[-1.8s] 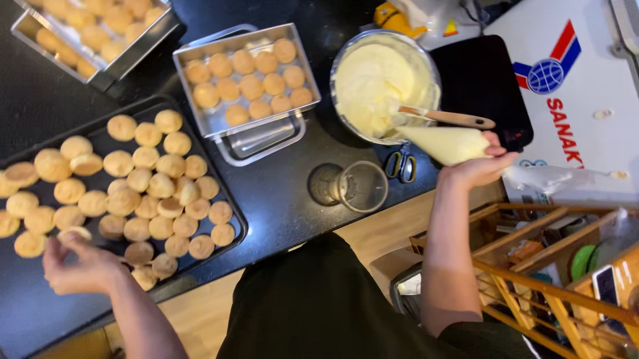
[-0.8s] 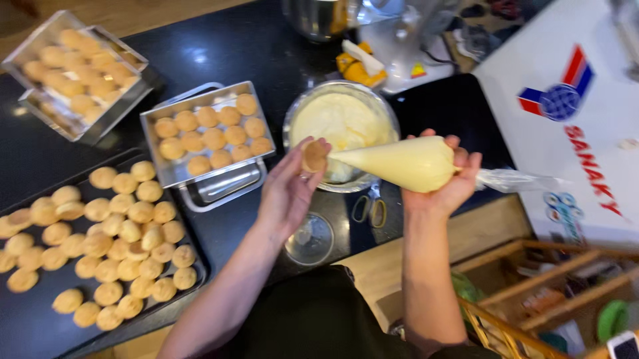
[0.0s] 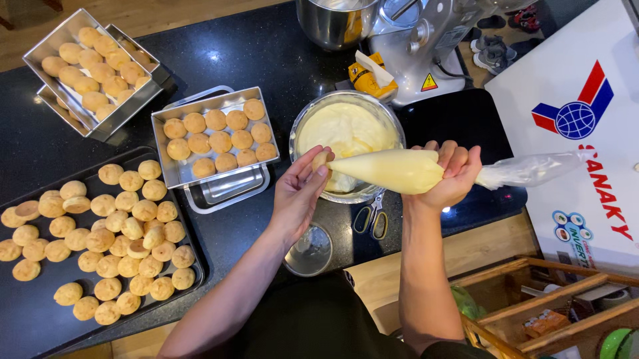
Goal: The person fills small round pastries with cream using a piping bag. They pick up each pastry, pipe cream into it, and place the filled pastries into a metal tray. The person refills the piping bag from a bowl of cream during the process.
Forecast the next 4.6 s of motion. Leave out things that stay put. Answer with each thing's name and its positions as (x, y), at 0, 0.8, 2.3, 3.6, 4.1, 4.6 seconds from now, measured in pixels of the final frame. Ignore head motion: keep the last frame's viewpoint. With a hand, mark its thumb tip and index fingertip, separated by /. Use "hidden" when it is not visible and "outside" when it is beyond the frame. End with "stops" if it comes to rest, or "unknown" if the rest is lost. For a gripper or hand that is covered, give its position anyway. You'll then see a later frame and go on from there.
cream-filled piping bag: (401, 171) (403, 173) (411, 172) (444, 211) (409, 196) (411, 197)
small round pastry: (321, 161) (325, 163) (330, 171) (259, 180) (180, 170) (184, 172)
left hand: (322, 171)/(321, 147) (325, 171)/(325, 150) (320, 174)/(326, 162) (246, 188)/(248, 169) (180, 176)/(179, 160) (181, 171)/(178, 163)
right hand: (480, 148)/(452, 176) (483, 155)/(454, 179) (482, 175)/(458, 183) (519, 251)/(484, 241) (484, 214)/(452, 217) (489, 215)/(456, 218)

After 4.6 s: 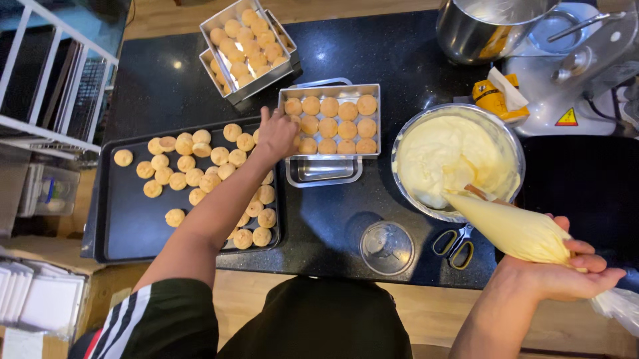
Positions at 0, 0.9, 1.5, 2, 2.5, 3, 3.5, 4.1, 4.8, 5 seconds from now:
cream-filled piping bag: (521, 231) (532, 224) (532, 223) (532, 210) (531, 197) (532, 214) (524, 208) (456, 122) (516, 131) (534, 135)
square-cornered metal tray of pastries: (329, 121) (327, 122) (301, 98) (238, 39) (236, 33) (226, 38) (229, 43) (227, 24) stops
small round pastry: (295, 144) (288, 144) (259, 125) (210, 73) (208, 69) (202, 75) (205, 77) (209, 57) stops
left hand: (292, 142)/(291, 135) (279, 126)/(268, 121) (245, 113)/(246, 124) (193, 58)/(199, 73) (186, 52)/(220, 63) (178, 60)/(202, 61) (181, 62)/(201, 72) (412, 121)/(412, 72) (551, 88)/(548, 125) (553, 95)/(537, 130)
right hand: (625, 279)/(576, 270) (632, 271)/(584, 264) (625, 251)/(596, 249) unknown

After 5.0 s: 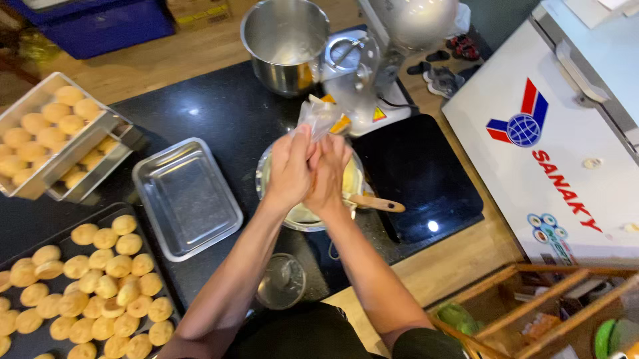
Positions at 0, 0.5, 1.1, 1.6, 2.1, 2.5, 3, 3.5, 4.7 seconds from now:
cream-filled piping bag: (316, 160) (312, 158) (298, 149) (288, 145) (292, 142) (293, 149) (295, 156) (307, 132) (304, 154)
white paper tissue: (330, 115) (330, 115) (330, 115) (324, 81) (338, 73) (318, 135) (320, 139) hidden (450, 150)
left hand: (305, 130)/(313, 157) (306, 116)/(316, 145) (286, 101)/(307, 133) (273, 106)/(297, 134) (276, 98)/(307, 105) (286, 101)/(311, 87) (297, 105)/(323, 97) (294, 110)/(311, 136) (299, 105)/(301, 135)
right hand: (295, 161)/(303, 142) (353, 158)/(325, 128) (351, 114)/(350, 96) (334, 81)/(337, 69) (351, 79)/(347, 58) (321, 152)/(317, 113) (332, 142)/(315, 124) (277, 150)/(282, 124) (457, 141)/(440, 154)

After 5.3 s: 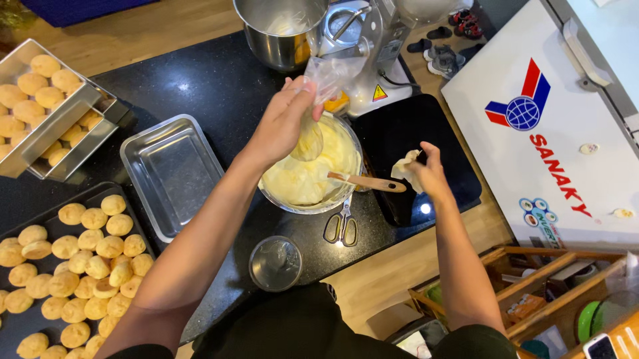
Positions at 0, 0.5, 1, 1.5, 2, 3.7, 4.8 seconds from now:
cream-filled piping bag: (309, 138) (326, 132) (319, 145) (335, 155) (367, 148) (347, 184) (350, 155)
small round pastry: outside outside outside outside outside outside (268, 156)
left hand: (310, 85)/(314, 115) (336, 104)/(351, 121) (324, 178)/(290, 137) (324, 183)/(336, 146) (282, 199)/(257, 173) outside (250, 162)/(261, 145)
right hand: (411, 159)/(423, 141) (306, 135)/(309, 125) (347, 114)/(323, 108) (350, 123)/(322, 132) (406, 131)/(382, 124) (371, 164)/(352, 163) (413, 135)/(389, 152)

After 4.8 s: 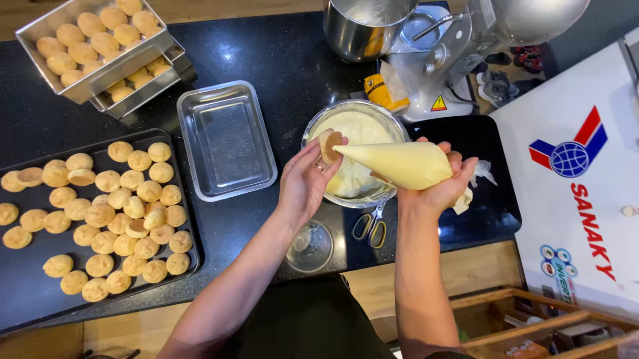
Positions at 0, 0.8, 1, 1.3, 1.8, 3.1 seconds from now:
cream-filled piping bag: (407, 165) (400, 167) (399, 168) (395, 168) (397, 172) (407, 194)
small round pastry: (330, 146) (330, 155) (327, 156) (327, 156) (329, 160) (341, 171)
left hand: (316, 148)/(328, 134) (326, 160)/(332, 144) (325, 161)/(331, 144) (326, 162)/(331, 145) (327, 164)/(331, 148) (339, 170)/(338, 160)
right hand: (477, 161)/(450, 172) (478, 149)/(449, 171) (474, 149)/(447, 171) (470, 148)/(443, 172) (473, 154)/(445, 177) (498, 191)/(459, 198)

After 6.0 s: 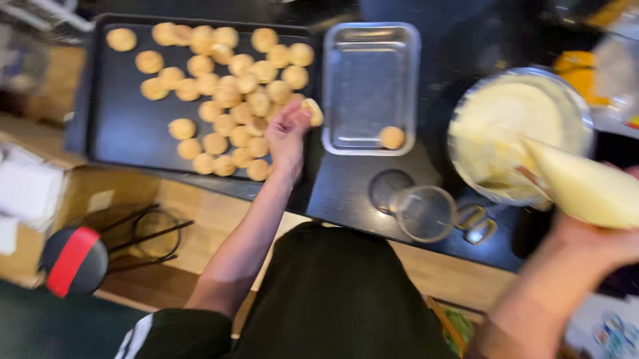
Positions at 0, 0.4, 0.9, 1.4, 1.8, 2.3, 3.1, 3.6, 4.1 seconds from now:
cream-filled piping bag: (589, 187) (544, 196) (564, 214) (566, 216) (570, 212) (572, 213) (572, 214) (576, 219) (581, 225)
small round pastry: (310, 113) (434, 151) (462, 171) (477, 176) (486, 174) (487, 170) (498, 170) (500, 172) (513, 175)
left hand: (308, 113)/(304, 104) (425, 152)/(438, 135) (453, 170)/(461, 154) (471, 174)/(474, 157) (481, 171)/(484, 155) (482, 168)/(487, 152) (503, 184)/(497, 158) (504, 187)/(503, 164) (518, 190)/(517, 165)
right hand: outside outside/(620, 224) outside outside outside outside outside outside outside

